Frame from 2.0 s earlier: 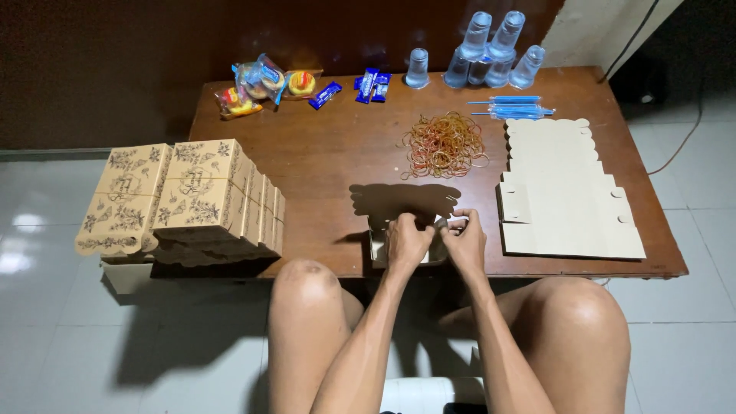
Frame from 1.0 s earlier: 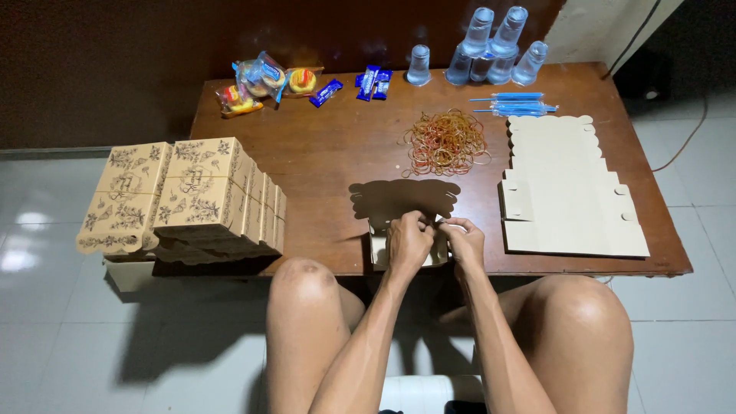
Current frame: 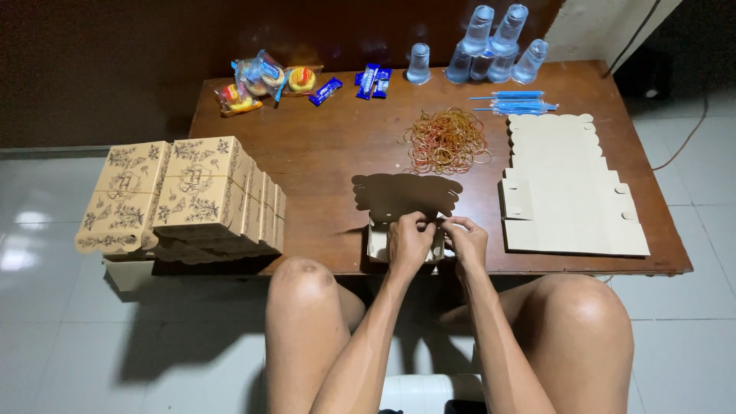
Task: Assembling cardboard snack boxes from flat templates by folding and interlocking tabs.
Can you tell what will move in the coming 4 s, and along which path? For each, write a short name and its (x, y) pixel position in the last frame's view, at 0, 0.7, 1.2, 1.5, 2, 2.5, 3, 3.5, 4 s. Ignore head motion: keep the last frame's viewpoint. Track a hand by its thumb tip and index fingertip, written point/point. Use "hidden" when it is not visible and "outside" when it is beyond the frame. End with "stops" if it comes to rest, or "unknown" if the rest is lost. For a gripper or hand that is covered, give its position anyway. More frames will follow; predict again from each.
brown cardboard snack box with scalloped lid: (405, 216) (406, 219) (409, 218) (412, 218) (424, 209) (430, 204) (431, 202) (442, 195) (436, 197)
left hand: (433, 225)/(431, 221) (429, 222)/(426, 227) (436, 221)/(428, 224) (433, 223)/(426, 228) (439, 220)/(428, 223) (382, 185)/(372, 160) (397, 180)/(396, 191) (412, 184)/(406, 184) (417, 170)/(415, 160)
right hand: (439, 226)/(445, 220) (441, 222)/(445, 220) (449, 223)/(458, 215) (442, 222)/(454, 215) (453, 220)/(458, 216) (467, 201)/(512, 142) (415, 186)/(407, 152) (419, 168)/(422, 162) (432, 169)/(451, 163)

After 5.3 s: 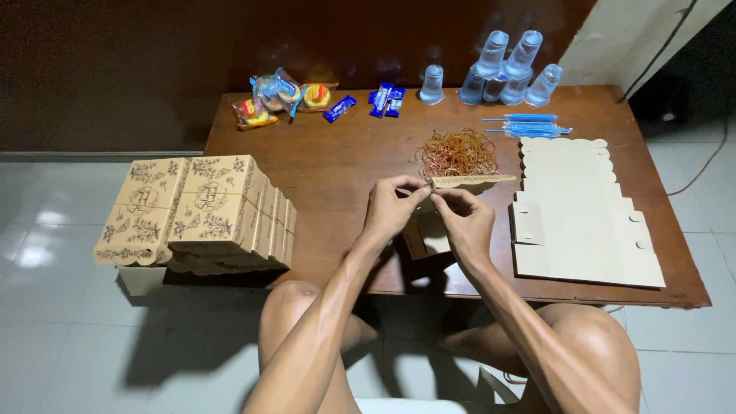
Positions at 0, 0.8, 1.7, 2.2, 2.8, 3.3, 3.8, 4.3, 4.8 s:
left hand: (426, 190)/(426, 184) (425, 197)/(428, 187) (433, 207)/(430, 187) (431, 205)/(423, 192) (430, 204)/(429, 189) (434, 201)/(434, 191) (429, 195)/(432, 188) (428, 198)/(433, 187) (421, 207)/(428, 191)
right hand: (431, 195)/(434, 188) (430, 198)/(434, 191) (439, 198)/(440, 190) (434, 199)/(434, 193) (432, 199)/(435, 191) (441, 198)/(443, 192) (435, 199)/(438, 195) (431, 201)/(433, 196) (421, 201)/(423, 200)

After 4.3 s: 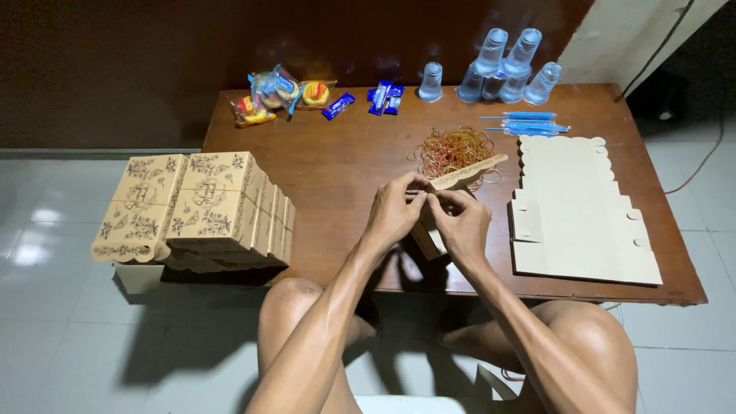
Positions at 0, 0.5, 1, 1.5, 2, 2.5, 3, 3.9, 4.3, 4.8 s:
brown cardboard snack box with scalloped lid: (440, 212) (443, 214) (430, 211) (428, 206) (431, 211) (430, 207) (427, 209) (429, 196) (441, 207) (425, 209)
left hand: (427, 196)/(432, 184) (420, 204)/(427, 188) (400, 199)/(403, 183) (381, 177)/(378, 169) (384, 171)/(385, 169) (383, 167)/(388, 157) (383, 167)/(388, 160) (386, 162)/(365, 159) (449, 180)/(442, 186) (422, 181)/(419, 182)
right hand: (430, 198)/(432, 193) (420, 198)/(422, 198) (470, 190)/(473, 172) (474, 176)/(467, 165) (470, 175)/(471, 162) (469, 178)/(471, 169) (467, 182)/(467, 170) (474, 178)/(465, 160) (454, 185)/(450, 173) (439, 187)/(437, 176)

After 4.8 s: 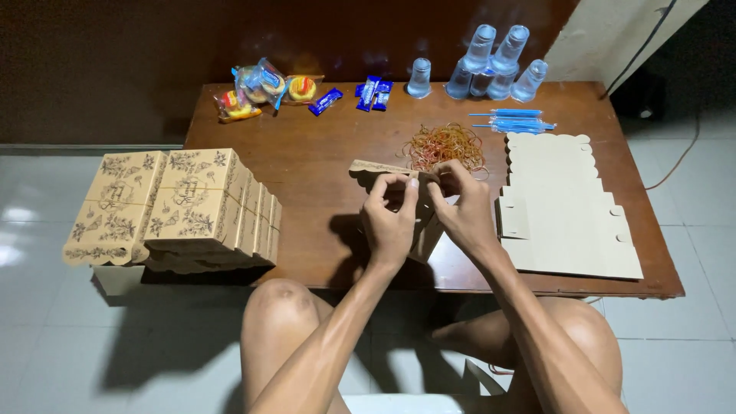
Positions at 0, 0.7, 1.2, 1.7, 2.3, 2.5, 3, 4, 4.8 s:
left hand: (413, 180)/(410, 181) (418, 185)/(412, 178) (423, 189)/(421, 179) (421, 190)/(420, 180) (412, 179)/(410, 175) (408, 177)/(408, 171) (407, 182)/(407, 174) (398, 176)/(395, 170) (421, 183)/(419, 176)
right hand: (430, 186)/(428, 175) (430, 181)/(446, 159) (424, 184)/(441, 159) (426, 186)/(438, 163) (419, 181)/(426, 160) (415, 179)/(423, 159) (415, 178)/(425, 161) (406, 174)/(412, 157) (429, 186)/(431, 162)

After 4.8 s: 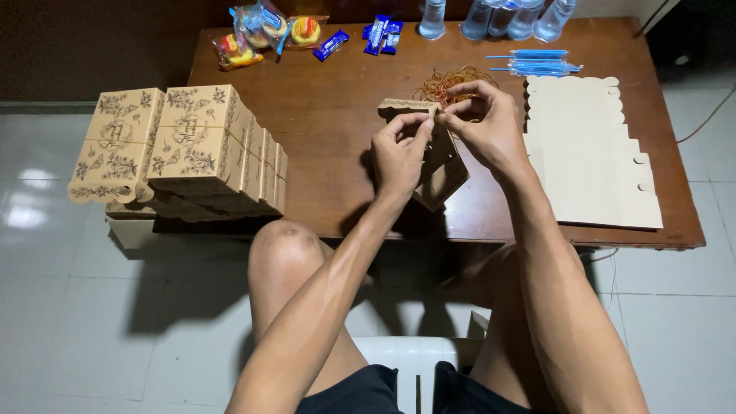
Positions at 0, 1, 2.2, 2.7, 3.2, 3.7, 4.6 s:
left hand: (431, 120)/(429, 112) (425, 118)/(426, 109) (424, 123)/(428, 119) (430, 115)/(429, 113) (421, 119)/(430, 113) (426, 127)/(428, 119) (433, 133)/(435, 131)
right hand: (440, 121)/(442, 94) (441, 119)/(444, 97) (434, 122)/(433, 108) (443, 120)/(439, 107) (440, 120)/(440, 102) (438, 131)/(427, 118) (439, 146)/(437, 118)

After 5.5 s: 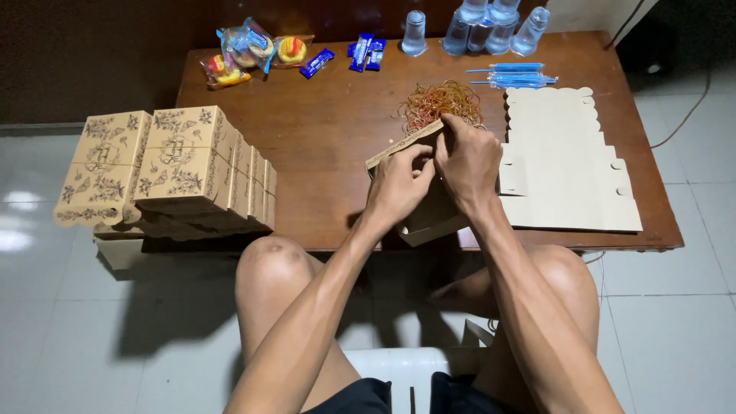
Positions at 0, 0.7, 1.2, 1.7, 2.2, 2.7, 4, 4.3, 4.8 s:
left hand: (433, 164)/(437, 151) (375, 164)/(378, 148) (388, 173)/(386, 159) (387, 170)/(389, 156) (402, 166)/(399, 125) (413, 192)/(414, 194) (400, 180)/(398, 178) (400, 178)/(401, 181) (392, 173)/(394, 175)
right hand: (446, 135)/(443, 118) (452, 141)/(445, 125) (446, 179)/(438, 169) (432, 182)/(431, 179) (433, 167)/(445, 174) (435, 171)/(467, 157) (429, 182)/(433, 187) (442, 176)/(444, 180) (445, 178)/(448, 179)

